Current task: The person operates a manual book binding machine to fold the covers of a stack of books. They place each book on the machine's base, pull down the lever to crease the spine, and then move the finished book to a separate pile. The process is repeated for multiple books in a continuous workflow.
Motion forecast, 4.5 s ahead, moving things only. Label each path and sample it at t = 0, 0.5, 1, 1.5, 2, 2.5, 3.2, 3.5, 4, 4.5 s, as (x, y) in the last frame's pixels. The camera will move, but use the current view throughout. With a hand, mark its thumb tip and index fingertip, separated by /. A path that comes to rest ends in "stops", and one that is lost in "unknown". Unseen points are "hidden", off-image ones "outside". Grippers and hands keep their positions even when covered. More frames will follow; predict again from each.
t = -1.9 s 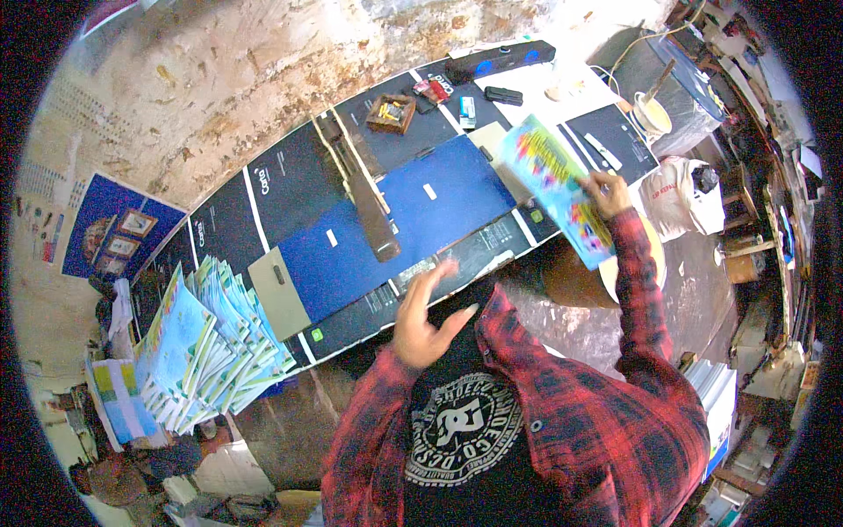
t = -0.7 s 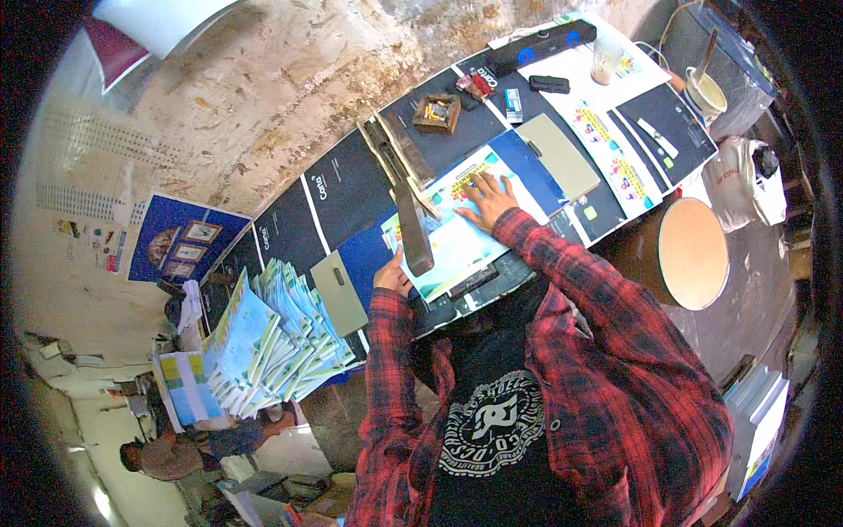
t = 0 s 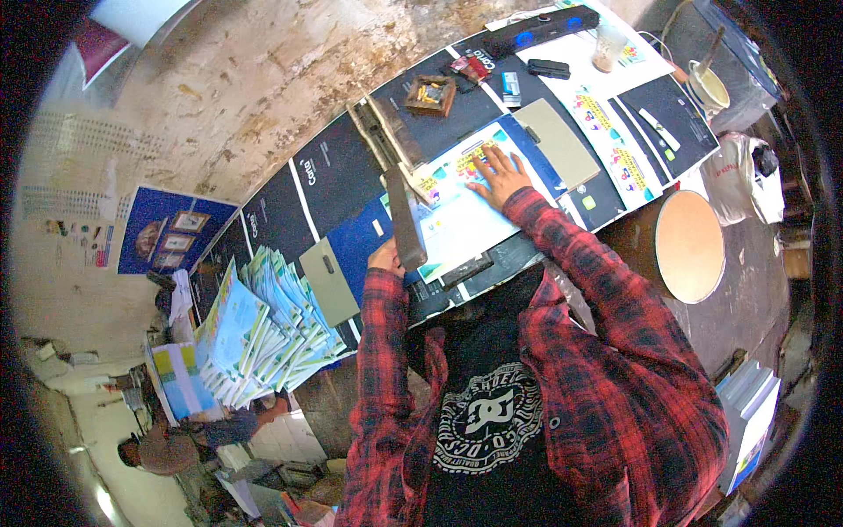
light blue printed booklet: (468, 204) (482, 193) (485, 191) (479, 192) (474, 196) (474, 192) (445, 215) (451, 212) (459, 208) (420, 229)
binding machine's metal lever: (404, 221) (404, 221) (404, 221) (405, 208) (426, 205) (454, 179) (397, 208) (406, 208) (406, 217) (406, 217)
left hand: (404, 229)/(408, 229) (421, 216)/(423, 217) (454, 240)/(427, 222) (456, 236)/(429, 219) (454, 236)/(428, 218) (446, 238)/(429, 218) (425, 251)/(409, 232) unknown
right hand: (472, 185)/(479, 156) (462, 192)/(467, 158) (489, 176)/(491, 145) (411, 238)/(413, 186) (406, 206)/(420, 166) (514, 179)/(528, 135) (379, 231)/(399, 173) (418, 262)/(416, 209) (490, 207)/(498, 164) (445, 229)/(453, 185)

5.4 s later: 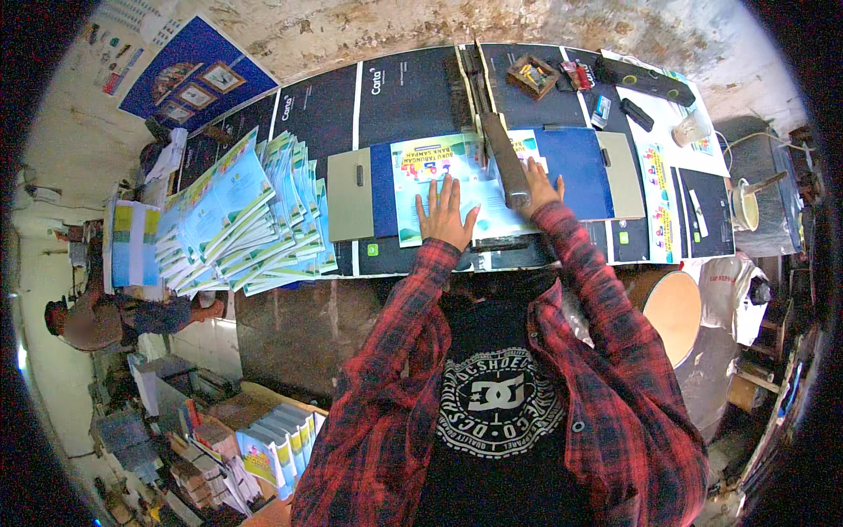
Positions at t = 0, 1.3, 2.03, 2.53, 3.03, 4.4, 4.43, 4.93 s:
light blue printed booklet: (466, 187) (455, 187) (426, 190) (431, 191) (352, 189) (225, 184) stops
left hand: (477, 209)/(454, 180) (466, 207)/(443, 182) (444, 207)/(422, 183) (379, 198)/(357, 193) (277, 201)/(272, 190) (359, 278)/(349, 262) (372, 284)/(364, 267) (431, 290)/(424, 268)
right hand: (507, 179)/(528, 152) (538, 162)/(542, 155) (456, 212)/(474, 150) (515, 101)/(506, 87) (597, 209)/(610, 188) (643, 208)/(678, 207) (643, 209)/(677, 207) (644, 217)/(672, 214)

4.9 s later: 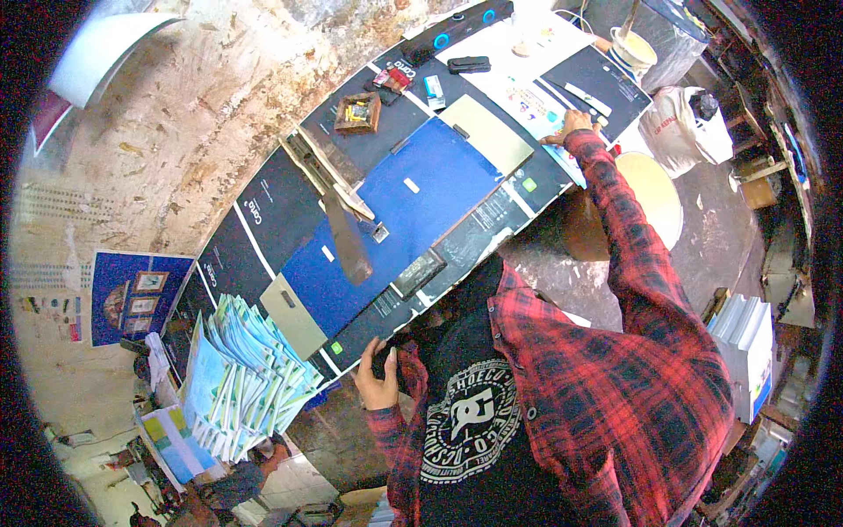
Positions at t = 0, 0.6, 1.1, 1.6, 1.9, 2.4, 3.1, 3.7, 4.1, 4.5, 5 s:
light blue printed booklet: (543, 121) (555, 133) (479, 268) (424, 221) (419, 209) (425, 190) (426, 198) (421, 198) (424, 198) (406, 210) (401, 217)
left hand: (393, 353)/(377, 339) (491, 281)/(481, 247) (438, 306)/(411, 291) (369, 259)/(363, 255) (338, 260)/(347, 258) (354, 243)/(361, 242) (357, 242)/(360, 239) (355, 234)/(354, 231) (359, 244)/(352, 240) (399, 252)/(371, 240) (401, 248)/(374, 237)
right hand: (543, 145)/(568, 119) (570, 122)/(582, 124) (482, 234)/(490, 225) (416, 207)/(414, 176) (407, 205)/(414, 173) (414, 191)/(435, 149) (393, 208)/(413, 159) (396, 210)/(405, 161) unknown

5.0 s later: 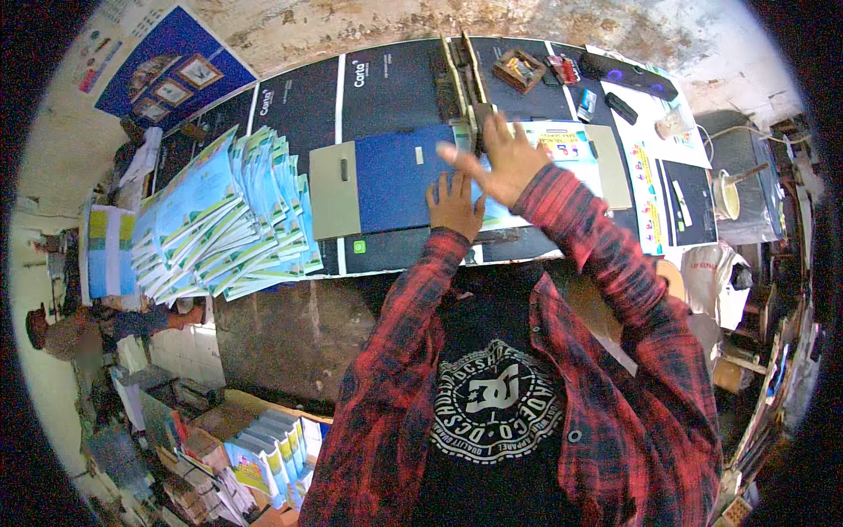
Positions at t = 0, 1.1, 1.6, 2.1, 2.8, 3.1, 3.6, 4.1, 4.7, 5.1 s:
light blue printed booklet: (529, 175) (507, 174) (487, 176) (495, 177) (469, 176) (471, 178) (459, 180) (460, 181) (454, 181) (425, 180)
binding machine's metal lever: (490, 142) (508, 152) (508, 152) (492, 145) (505, 152) (505, 152) (505, 152) (494, 146) (515, 148) (515, 148)
left hand: (481, 199)/(464, 173) (460, 196)/(459, 173) (448, 195)/(445, 174) (450, 198)/(445, 176) (374, 174)/(377, 191) (374, 181)/(376, 188) (466, 208)/(437, 177) (468, 206)/(441, 178) (475, 200)/(453, 169) (443, 199)/(420, 173)
right hand: (447, 163)/(497, 108) (535, 168)/(569, 144) (485, 103)/(512, 65) (465, 203)/(486, 135) (476, 197)/(498, 159) (480, 195)/(504, 159) (494, 186)/(514, 155) (452, 205)/(479, 147) (536, 154)/(551, 148) (507, 167)/(515, 153)

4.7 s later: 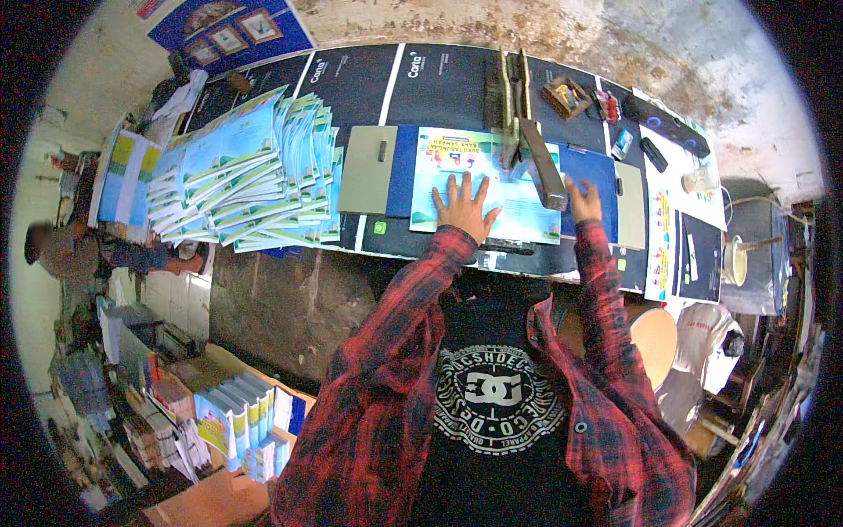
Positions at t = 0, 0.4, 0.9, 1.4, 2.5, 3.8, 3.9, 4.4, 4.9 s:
light blue printed booklet: (486, 184) (461, 179) (455, 181) (449, 184) (223, 136) stops
light blue printed booklet: (660, 242) (660, 242) (660, 242) (660, 242) (660, 242) (660, 256) (641, 265) (550, 250) (552, 207)
binding machine's metal lever: (543, 166) (543, 166) (526, 154) (540, 167) stops
left hand: (499, 209)/(485, 175) (469, 202)/(453, 172) unknown
right hand: (564, 178)/(579, 177) (534, 186)/(544, 175) (490, 167)/(523, 119) (553, 124)/(559, 103) (603, 271)/(626, 259) (672, 259)/(683, 265) (657, 279)/(663, 281) (549, 213)/(559, 203) (539, 196)/(559, 180)

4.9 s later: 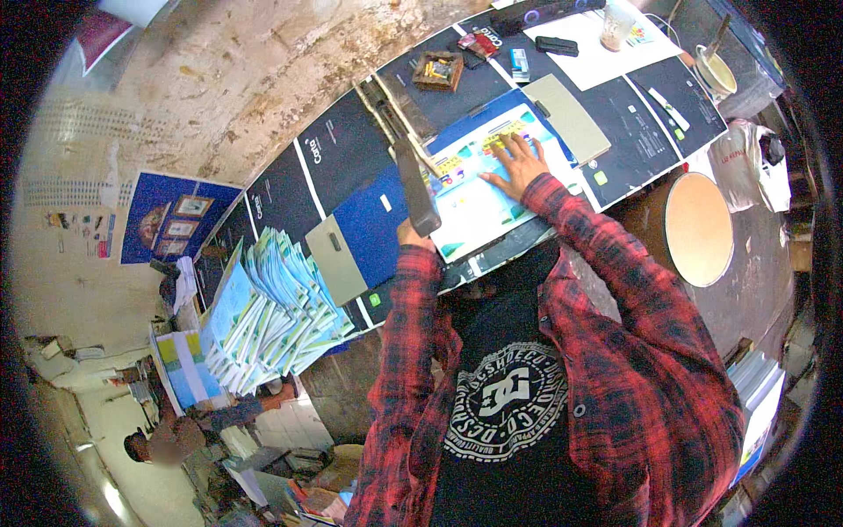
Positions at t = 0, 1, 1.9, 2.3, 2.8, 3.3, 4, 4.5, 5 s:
light blue printed booklet: (490, 184) (486, 171) (495, 169) (469, 182) (468, 182) (468, 180) (434, 204) (426, 206) (437, 202)
binding machine's metal lever: (416, 188) (416, 188) (416, 188) (416, 188) (416, 177) (421, 180) (421, 180) (421, 173) (464, 148)
left hand: (428, 219)/(428, 215) (400, 199)/(408, 200) (455, 218)/(427, 203) (462, 211)/(431, 194) (465, 214)/(436, 196) (460, 211)/(432, 192) (437, 219)/(422, 202) (435, 218)/(421, 202) (425, 213)/(404, 208)
right hand: (477, 180)/(486, 149) (476, 164)/(493, 127) (472, 167)/(485, 128) (492, 133)/(505, 86) (430, 230)/(433, 171) (455, 138)/(477, 107) (507, 156)/(515, 117) (432, 234)/(416, 182) (492, 152)/(493, 111)

